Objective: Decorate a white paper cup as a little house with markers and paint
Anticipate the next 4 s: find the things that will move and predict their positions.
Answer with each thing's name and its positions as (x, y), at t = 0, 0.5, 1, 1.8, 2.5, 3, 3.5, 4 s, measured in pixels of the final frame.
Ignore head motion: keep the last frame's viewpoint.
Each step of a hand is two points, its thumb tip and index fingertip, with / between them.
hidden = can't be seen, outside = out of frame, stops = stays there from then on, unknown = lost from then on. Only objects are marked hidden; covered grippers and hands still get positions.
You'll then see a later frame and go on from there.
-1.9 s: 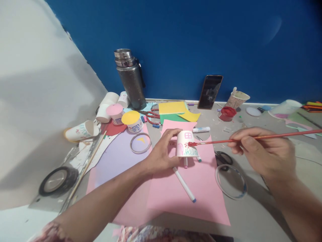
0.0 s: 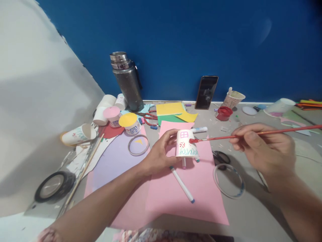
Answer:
right hand: (244, 131)/(237, 135) (247, 132)/(241, 134) (250, 133)/(243, 134) (248, 131)/(241, 134) (247, 131)/(241, 134) (244, 132)/(238, 135) (244, 134)/(237, 137) (247, 133)/(240, 136)

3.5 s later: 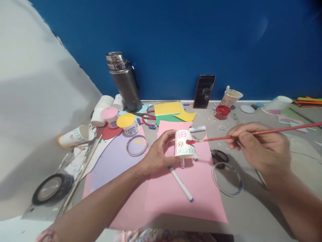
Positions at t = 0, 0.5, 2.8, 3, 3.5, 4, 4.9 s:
long red paintbrush: (256, 133) (259, 132) hidden (270, 138) (251, 149) (251, 148) (255, 147)

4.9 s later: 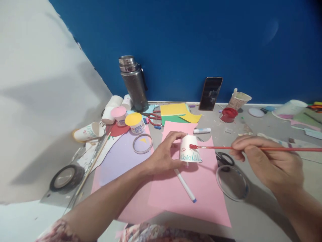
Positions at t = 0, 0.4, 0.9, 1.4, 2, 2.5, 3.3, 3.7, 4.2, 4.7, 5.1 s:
long red paintbrush: (262, 149) (266, 147) (269, 147) (267, 149) (269, 148) (271, 148) (265, 150) (266, 150) (273, 149) (271, 150) (266, 151)
right hand: (247, 149)/(238, 151) (252, 147)/(241, 150) (254, 145)/(243, 147) (254, 149)/(243, 150) (252, 147)/(241, 151) (254, 148)/(243, 149) (250, 150)/(239, 153) (252, 148)/(240, 152) (258, 148)/(247, 151) (257, 149)/(246, 153) (253, 150)/(241, 154)

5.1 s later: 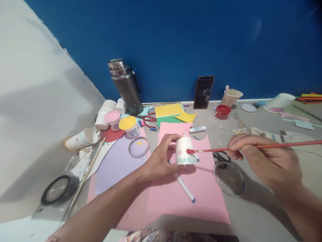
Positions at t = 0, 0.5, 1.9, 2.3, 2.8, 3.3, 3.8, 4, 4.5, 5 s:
long red paintbrush: (257, 147) (268, 142) (269, 144) (270, 144) (271, 143) (267, 139) (264, 138) (264, 138) (263, 139) (266, 138)
right hand: (245, 146)/(234, 151) (255, 144)/(246, 144) (254, 144)/(244, 147) (256, 145)/(246, 145) (257, 141)/(246, 145) (246, 134)/(246, 140) (244, 134)/(242, 143) stops

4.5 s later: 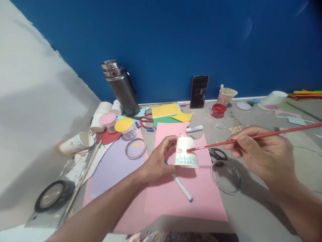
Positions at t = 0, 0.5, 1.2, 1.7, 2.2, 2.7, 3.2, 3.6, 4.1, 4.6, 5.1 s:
long red paintbrush: (255, 137) (257, 136) (257, 135) (258, 135) (258, 135) (262, 134) (257, 135) stops

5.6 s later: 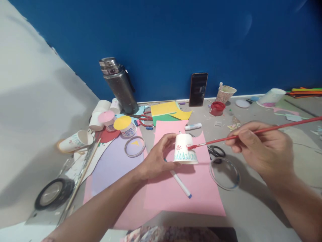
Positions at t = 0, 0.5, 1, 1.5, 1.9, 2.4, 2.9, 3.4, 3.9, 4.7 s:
long red paintbrush: (256, 132) (253, 133) (257, 141) (214, 159) (234, 151) (242, 143) (242, 144) (242, 145) (247, 143) (250, 142)
left hand: (182, 167)/(180, 138) (181, 166)/(179, 138) (185, 167)/(179, 136) (189, 177)/(182, 134) (180, 163)/(180, 134) stops
right hand: (237, 128)/(234, 137) (234, 129)/(232, 139) (221, 139)/(218, 132) (194, 169)/(194, 139) (211, 149)/(209, 133) (238, 141)/(227, 146) (233, 143)/(226, 149) (235, 144)/(225, 150) (236, 143)/(228, 148) (241, 142)/(233, 147)

